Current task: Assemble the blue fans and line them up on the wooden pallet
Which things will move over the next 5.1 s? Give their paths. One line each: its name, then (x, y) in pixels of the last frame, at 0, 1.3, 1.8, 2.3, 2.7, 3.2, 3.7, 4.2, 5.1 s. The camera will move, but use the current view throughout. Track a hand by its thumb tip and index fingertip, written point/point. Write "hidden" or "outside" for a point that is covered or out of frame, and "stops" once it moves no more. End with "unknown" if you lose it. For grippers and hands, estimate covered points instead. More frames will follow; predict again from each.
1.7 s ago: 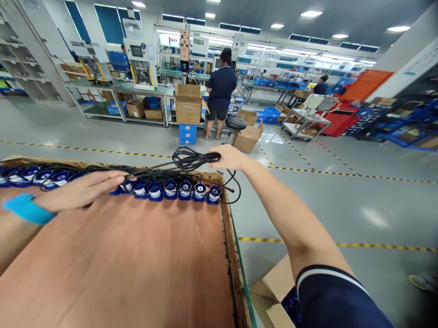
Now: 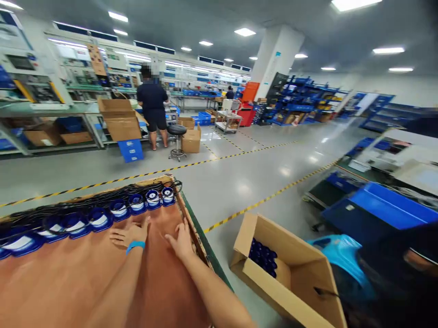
right hand: (167, 240)/(174, 234) (157, 261)/(161, 258) unknown

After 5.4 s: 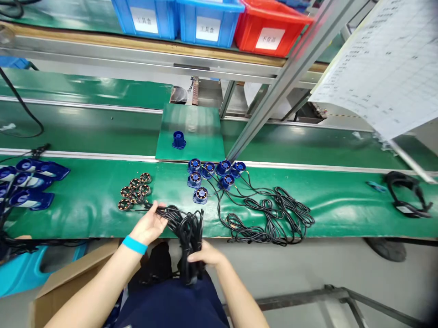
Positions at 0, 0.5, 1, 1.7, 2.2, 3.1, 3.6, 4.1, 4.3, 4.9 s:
bunch of blue fan housings: hidden hidden hidden hidden (150, 309) (153, 301) (153, 300) (151, 300) (143, 304) outside
bunch of blue fan housings: hidden hidden hidden hidden (145, 280) (145, 278) (146, 277) (145, 275) (136, 276) (20, 304)
left hand: (158, 203)/(161, 206) (179, 207)/(183, 214) outside (146, 301)/(144, 294) (154, 297)/(151, 301) (155, 298)/(154, 295) (154, 298)/(154, 294) (152, 300)/(152, 295) (144, 308)/(144, 302) outside
right hand: (189, 260)/(185, 244) (204, 228)/(205, 210) (137, 283)/(132, 284) (138, 279)/(141, 282) (149, 277)/(151, 282) (149, 275)/(153, 277) (149, 277)/(153, 279) (148, 278)/(151, 276) (138, 281)/(142, 280) (30, 293)/(15, 308)

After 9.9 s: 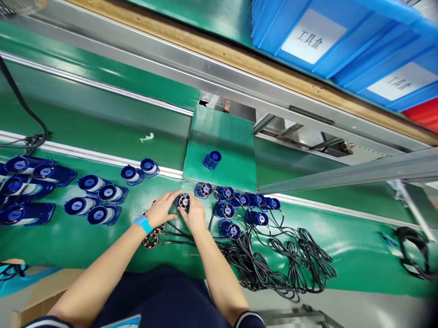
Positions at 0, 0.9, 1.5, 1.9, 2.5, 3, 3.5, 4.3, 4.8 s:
blue fan housing: (182, 201) (191, 201) stops
blue fan housing: (149, 168) (156, 184) (169, 202) (165, 198) (176, 191) stops
blue fan housing: (132, 175) (132, 175) (132, 175) (132, 175) (134, 179) (158, 203) (161, 211) (160, 203) (162, 201)
blue fan housing: (103, 215) (103, 215) (103, 215) (103, 215) (103, 215) (103, 215) (103, 215) (103, 217) (141, 225)
copper stator with black cable: hidden (162, 204) (170, 202) (169, 200) (177, 190) stops
copper stator with black cable: (149, 217) (149, 217) (149, 217) (149, 217) (146, 218) (162, 201) (161, 210) (160, 202) (161, 201)
copper stator with black cable: (159, 228) (159, 228) (159, 228) (159, 228) (159, 228) (159, 228) (159, 228) (159, 228) (164, 217)
left hand: (176, 212)/(180, 191) (157, 190)/(157, 175) (169, 208)/(171, 193) (160, 216)/(157, 202) (134, 184)/(135, 170) (158, 211)/(159, 197) (162, 218)/(162, 202) (107, 223)/(100, 209) (146, 232)/(141, 208)
right hand: (181, 209)/(190, 195) (152, 212)/(161, 206) (171, 209)/(174, 192) (163, 204)/(170, 189) (146, 217)/(152, 209) (161, 211)/(160, 203) (163, 219)/(167, 203) (160, 211)/(160, 196) (163, 226)/(163, 219)

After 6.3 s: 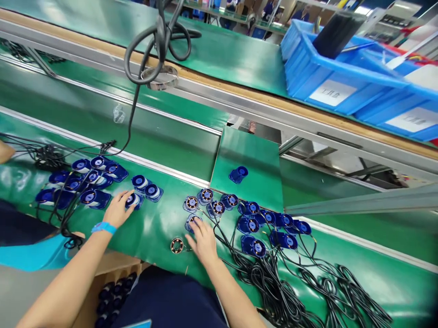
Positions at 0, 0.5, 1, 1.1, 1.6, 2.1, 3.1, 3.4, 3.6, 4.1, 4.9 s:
bunch of blue fan housings: (146, 187) (146, 187) (146, 187) (146, 187) (146, 187) (135, 186) (238, 180) stops
blue fan housing: (132, 200) (172, 238) (183, 241) (182, 240) (183, 245) (174, 246) hidden hidden hidden hidden hidden
copper stator with black cable: (177, 245) (185, 245) (184, 240) (183, 240) (187, 244) hidden hidden hidden hidden hidden hidden
bunch of blue fans with black cables: (82, 182) (82, 182) (82, 182) (82, 182) (82, 182) (82, 182) (82, 182) (82, 188) (91, 186) (122, 197) (132, 201)
left hand: (136, 203)/(133, 191) (174, 245)/(174, 220) (177, 251)/(181, 225) (174, 254)/(175, 226) (135, 247)/(121, 232) (111, 223)/(101, 214) (38, 222)/(29, 222) (55, 196)/(46, 189) (64, 190)/(64, 182) (107, 190)/(105, 182) (107, 247)/(107, 245)
right hand: (185, 237)/(188, 224) (180, 252)/(184, 238) (178, 249)/(184, 233) (179, 249)/(183, 235) (183, 252)/(185, 242) (136, 195)/(140, 182) (172, 174)/(178, 165) (75, 185)/(80, 168) (70, 186)/(76, 172) (118, 195)/(119, 184) (119, 233)/(111, 225)

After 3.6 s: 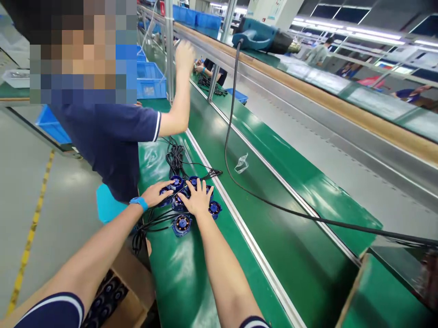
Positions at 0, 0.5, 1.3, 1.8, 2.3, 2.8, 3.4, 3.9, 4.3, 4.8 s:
bunch of blue fans with black cables: (188, 201) (204, 241) (208, 256) (220, 272) (215, 268) (215, 265) (212, 266) (222, 285) (226, 281) (226, 280)
blue fan with black cable: hidden hidden (189, 296) (189, 296) (189, 296) (166, 290) (173, 265) (183, 281) (169, 305) outside
left hand: (173, 192)/(175, 182) (200, 224)/(201, 210) (157, 284)/(158, 280) (148, 295)/(147, 297) (153, 256)/(160, 237) (176, 253)/(185, 233) (168, 234)/(173, 226) (174, 236)/(173, 232) (166, 239)/(164, 234) (132, 283)/(130, 276)
right hand: (179, 193)/(188, 181) (205, 239)/(212, 225) (180, 293)/(179, 271) (222, 327)/(217, 294) (210, 266)/(212, 240) (204, 257)/(210, 232) (177, 237)/(177, 216) outside outside/(252, 307) (245, 303)/(242, 296)

